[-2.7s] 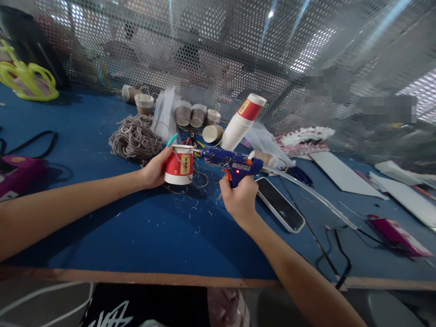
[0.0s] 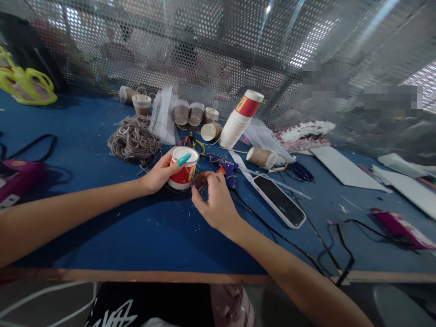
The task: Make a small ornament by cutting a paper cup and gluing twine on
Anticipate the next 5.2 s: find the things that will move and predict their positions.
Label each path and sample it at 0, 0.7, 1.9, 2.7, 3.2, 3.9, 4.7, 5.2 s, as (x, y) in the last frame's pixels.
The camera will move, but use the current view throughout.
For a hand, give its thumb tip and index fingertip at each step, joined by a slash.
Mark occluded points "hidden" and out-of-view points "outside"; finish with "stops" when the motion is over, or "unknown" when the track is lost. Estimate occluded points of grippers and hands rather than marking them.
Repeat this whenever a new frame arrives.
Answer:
red and white paper cup: (183, 169) (183, 169) (187, 170) (187, 175) (187, 176) (188, 176) (185, 181) (187, 178)
piece of twine: (195, 176) (198, 178) (207, 170) (208, 169) (209, 168) (209, 167) (208, 176) (209, 171)
left hand: (185, 161)/(189, 154) (185, 161)/(189, 154) (194, 181)/(191, 158) (186, 181)/(195, 163) (187, 181)/(196, 165) (184, 173)/(196, 163) (185, 187)/(197, 167) (185, 178)/(196, 164)
right hand: (194, 188)/(196, 183) (209, 178)/(208, 197) (216, 168)/(217, 186) (217, 168)/(218, 184) (218, 168)/(220, 184) (215, 168)/(217, 184) stops

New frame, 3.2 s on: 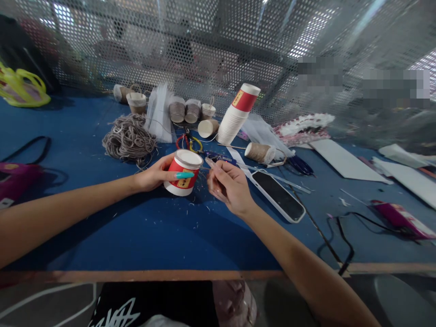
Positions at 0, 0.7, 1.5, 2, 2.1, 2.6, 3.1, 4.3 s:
piece of twine: (204, 164) (205, 164) (204, 172) (205, 167) (205, 168) (206, 169) (204, 169) (199, 174)
left hand: (183, 179)/(192, 162) (180, 171)/(192, 161) (181, 185)/(194, 164) (181, 176)/(193, 161) (179, 173)/(193, 161) (181, 162)/(192, 162) (180, 164)/(193, 164) (182, 158)/(191, 165)
right hand: (214, 164)/(216, 181) (211, 164)/(213, 181) (210, 167)/(211, 182) (211, 167)/(212, 181) (211, 169)/(211, 182) (210, 169)/(210, 182) (207, 171)/(207, 184) (205, 173)/(202, 188)

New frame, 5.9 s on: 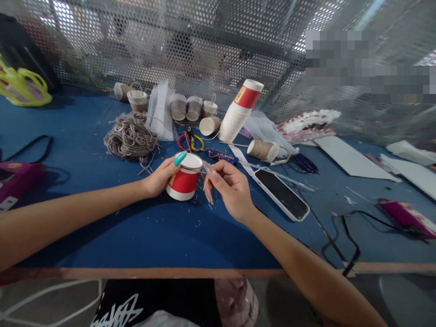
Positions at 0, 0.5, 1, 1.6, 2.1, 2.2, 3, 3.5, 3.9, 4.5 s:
red and white paper cup: (184, 177) (184, 172) (186, 173) (185, 174) (181, 170) (181, 170) (183, 170) (182, 168) stops
blue hot glue gun: (225, 159) (225, 159) (225, 159) (225, 159) (225, 159) (225, 159) (234, 157) (244, 145) (228, 156) (226, 156)
piece of twine: (201, 171) (184, 179) (192, 179) (190, 179) (193, 163) (191, 166) (191, 165) (190, 163) (191, 161) (191, 159)
left hand: (180, 160)/(193, 163) (180, 156)/(189, 159) (179, 159)/(191, 161) (171, 164)/(193, 164) (173, 150)/(189, 157) (172, 151)/(190, 158) (177, 154)/(191, 155) (175, 147)/(190, 154) (174, 144)/(191, 149) (176, 146)/(192, 150)
right hand: (209, 170)/(210, 180) (189, 205)/(184, 197) (190, 194)/(191, 189) (188, 196)/(189, 190) (217, 160)/(225, 162) (221, 154)/(237, 159) (221, 161)/(233, 168) (227, 159)/(245, 163) (222, 167)/(230, 165) (223, 167)/(231, 164)

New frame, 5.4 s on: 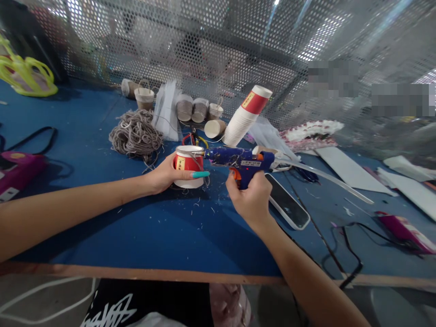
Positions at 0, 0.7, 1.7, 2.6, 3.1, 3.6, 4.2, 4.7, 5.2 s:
red and white paper cup: (189, 167) (190, 167) (191, 166) (190, 165) (189, 165) (192, 170) (194, 172) (195, 174) (196, 174)
blue hot glue gun: (243, 163) (246, 161) (251, 159) (252, 158) (250, 156) (226, 173) stops
piece of twine: (196, 162) (195, 161) (192, 160) (188, 158) (187, 157) (200, 164) (208, 170) (215, 170) (218, 169)
left hand: (200, 176)/(198, 160) (195, 173)/(198, 159) (192, 168)/(197, 155) (187, 165)/(199, 148) (187, 166)/(197, 153) (198, 173)/(198, 160) (200, 177)/(200, 162) (202, 183)/(202, 162) (201, 183)/(204, 163)
right hand: (231, 173)/(238, 171) (233, 172)/(239, 169) (236, 172)/(244, 171) (238, 172)/(247, 173) (236, 170)/(250, 173) (228, 163)/(237, 163) (214, 181)/(212, 182) (233, 180)/(230, 201) (233, 173)/(230, 186)

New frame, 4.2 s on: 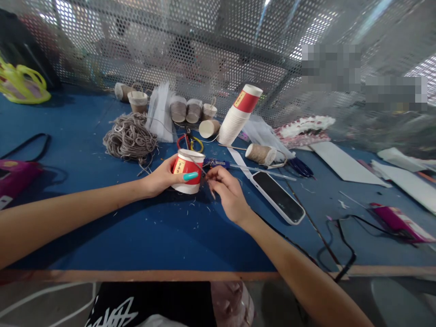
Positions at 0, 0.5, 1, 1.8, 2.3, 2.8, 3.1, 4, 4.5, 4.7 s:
red and white paper cup: (188, 172) (189, 174) (191, 174) (191, 174) (190, 174) (188, 176) (188, 175) (189, 177) (192, 180) (193, 182)
left hand: (194, 177)/(195, 161) (196, 182)/(196, 162) (195, 183)/(198, 163) (195, 181)/(197, 160) (192, 173)/(197, 161) (188, 172)/(198, 165) (185, 169)/(197, 163) (181, 161)/(199, 170) (186, 170)/(200, 164) (189, 174)/(202, 163)
right hand: (209, 180)/(207, 181) (224, 178)/(223, 199) (225, 171)/(223, 184) (230, 173)/(226, 181) (228, 169)/(224, 175) (222, 172)/(220, 179) (220, 172)/(219, 179) (219, 170)/(217, 178) (214, 182)/(216, 163) (210, 184)/(208, 170)

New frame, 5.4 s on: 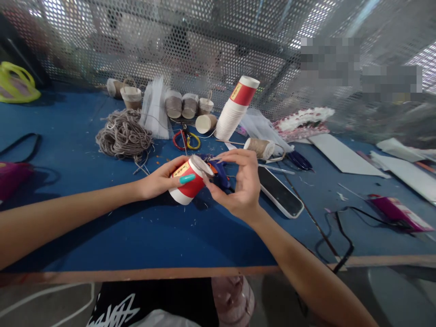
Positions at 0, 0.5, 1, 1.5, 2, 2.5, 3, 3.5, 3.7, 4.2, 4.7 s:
red and white paper cup: (190, 180) (189, 180) (190, 180) (191, 180) (187, 166) (187, 165) (187, 167) (186, 169) (185, 169) (180, 169) (179, 171)
piece of twine: (202, 173) (204, 175) (204, 175) (202, 173) (192, 159) (191, 159) (192, 158) (192, 159) (191, 158) (193, 159) (193, 161)
left hand: (188, 179)/(198, 163) (187, 178)/(197, 161) (189, 180)/(199, 163) (192, 180)/(198, 165) (191, 180)/(188, 154) (193, 179)/(186, 157) (193, 174)/(189, 157) (189, 174)/(191, 155) (186, 173)/(192, 156) (177, 167)/(191, 158) (174, 167)/(192, 161)
right hand: (207, 180)/(220, 161) (212, 184)/(221, 160) (212, 186)/(221, 162) (216, 188)/(223, 162) (207, 190)/(196, 168) (201, 185)/(189, 160) (202, 184)/(191, 158) (209, 186)/(195, 161) (212, 185)/(197, 162) (224, 183)/(204, 162) (231, 177)/(210, 163)

